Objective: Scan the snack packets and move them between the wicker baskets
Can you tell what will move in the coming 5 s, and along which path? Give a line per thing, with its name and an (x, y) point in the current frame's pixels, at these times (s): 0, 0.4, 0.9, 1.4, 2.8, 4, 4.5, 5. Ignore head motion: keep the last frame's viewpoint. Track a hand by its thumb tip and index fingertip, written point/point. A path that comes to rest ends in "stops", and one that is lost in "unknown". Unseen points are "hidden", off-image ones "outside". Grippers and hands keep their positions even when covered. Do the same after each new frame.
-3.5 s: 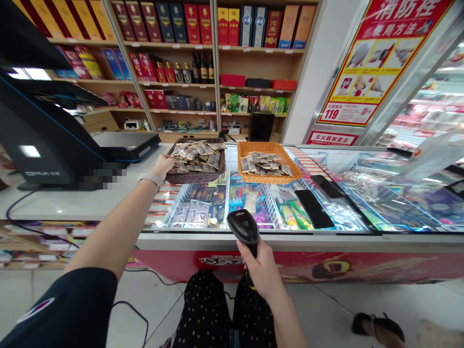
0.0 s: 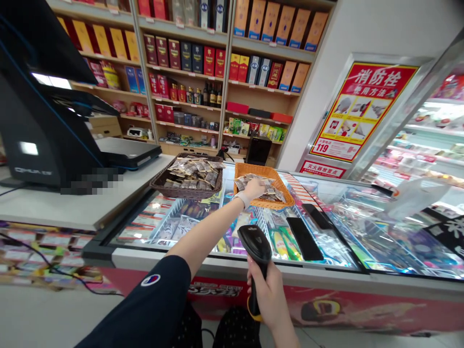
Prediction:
black barcode scanner: (257, 251) (233, 252) (219, 260) (233, 261) (249, 259) (244, 260) (243, 262) (239, 261)
clear snack packet: hidden hidden (185, 176) (209, 201) (241, 191) hidden hidden hidden
clear snack packet: hidden hidden hidden hidden hidden (205, 167) (210, 184) (220, 212)
left hand: (265, 189)/(268, 192) (194, 178)/(194, 177) (189, 182)/(184, 180) (204, 207)/(199, 195) (237, 198)/(234, 195) (209, 178)/(204, 177) unknown
right hand: (250, 256)/(245, 263) (225, 260)/(223, 265) (210, 267)/(209, 274) (224, 266)/(222, 268) (241, 263)/(239, 264) (238, 266)/(234, 267) (235, 266)/(232, 269) (231, 266)/(229, 264)

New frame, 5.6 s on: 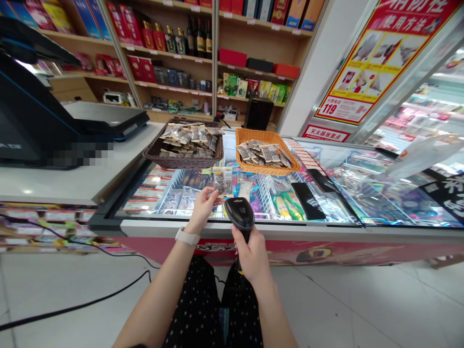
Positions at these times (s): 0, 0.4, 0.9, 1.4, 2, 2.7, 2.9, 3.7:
black barcode scanner: (241, 220) (242, 221) (255, 222) (266, 224) (234, 224) (236, 227) (243, 226) (239, 222)
clear snack packet: (223, 181) (226, 183) (231, 163) (260, 150) hidden hidden hidden hidden
clear snack packet: hidden hidden hidden hidden hidden (198, 147) (202, 154) (219, 189)
left hand: (222, 190)/(215, 194) (224, 191)/(217, 194) (228, 168)/(223, 171) (269, 146)/(265, 142) (198, 153)/(190, 157) (206, 148)/(198, 148) unknown
right hand: (233, 225)/(231, 223) (234, 226)/(232, 220) (247, 226)/(243, 227) (261, 227)/(254, 228) (226, 235)/(222, 237) (230, 238)/(228, 237) (236, 236)/(232, 234) (232, 229)/(231, 223)

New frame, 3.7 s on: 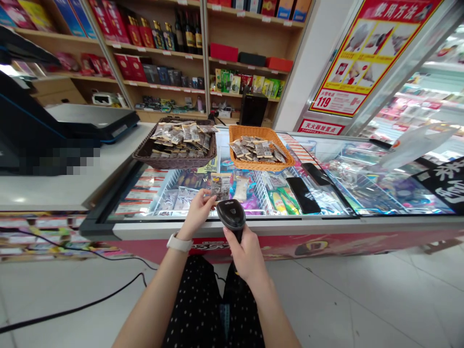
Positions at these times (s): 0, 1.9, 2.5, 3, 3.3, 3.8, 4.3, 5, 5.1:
black barcode scanner: (233, 220) (269, 214) (241, 218) (235, 217) (231, 220) (215, 215) stops
clear snack packet: hidden hidden (180, 135) (189, 140) (196, 144) (195, 181) stops
right hand: (226, 227)/(225, 222) (265, 220)/(255, 221) (235, 227)/(230, 229) (229, 225)/(226, 230) (224, 229)/(221, 232) (208, 222)/(208, 221) (204, 221)/(206, 219) (205, 223)/(207, 223) (205, 223)/(206, 224)

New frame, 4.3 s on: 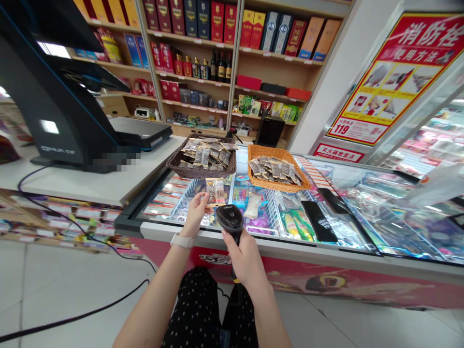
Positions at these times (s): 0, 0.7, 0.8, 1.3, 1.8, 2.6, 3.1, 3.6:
black barcode scanner: (231, 224) (232, 226) (232, 226) (259, 207) (321, 219) (249, 206) (237, 211) (249, 226)
clear snack packet: (215, 191) (215, 191) (215, 191) (227, 182) (280, 167) hidden hidden hidden
clear snack packet: hidden hidden hidden hidden hidden (200, 155) (201, 150) (232, 196)
left hand: (212, 194)/(209, 197) (213, 194)/(208, 196) (213, 194)/(209, 196) (225, 186)/(221, 185) (279, 167)/(280, 163) (201, 158)/(194, 155) (204, 154)/(200, 157) (234, 199)/(230, 200)
right hand: (225, 230)/(224, 229) (225, 232)/(225, 232) (225, 232)/(224, 233) (254, 212)/(251, 213) (313, 218)/(306, 227) (243, 210)/(239, 214) (230, 217)/(228, 217) (243, 229)/(240, 231)

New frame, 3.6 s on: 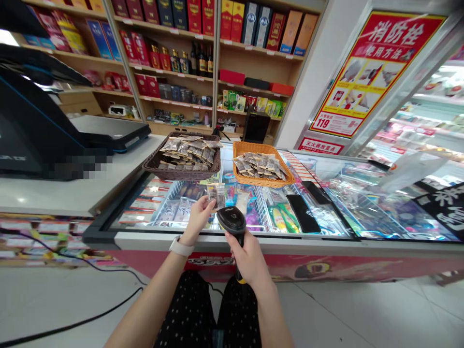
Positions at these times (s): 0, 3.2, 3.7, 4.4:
black barcode scanner: (233, 227) (232, 216) (238, 226) (239, 229)
clear snack packet: hidden (194, 160) (224, 197) (225, 197)
left hand: (218, 200)/(215, 201) (191, 158)/(187, 157) (224, 201)/(217, 194) (225, 201)/(218, 194)
right hand: (227, 231)/(225, 233) (223, 221)/(221, 222) (232, 231)/(231, 232) (232, 232)/(230, 238)

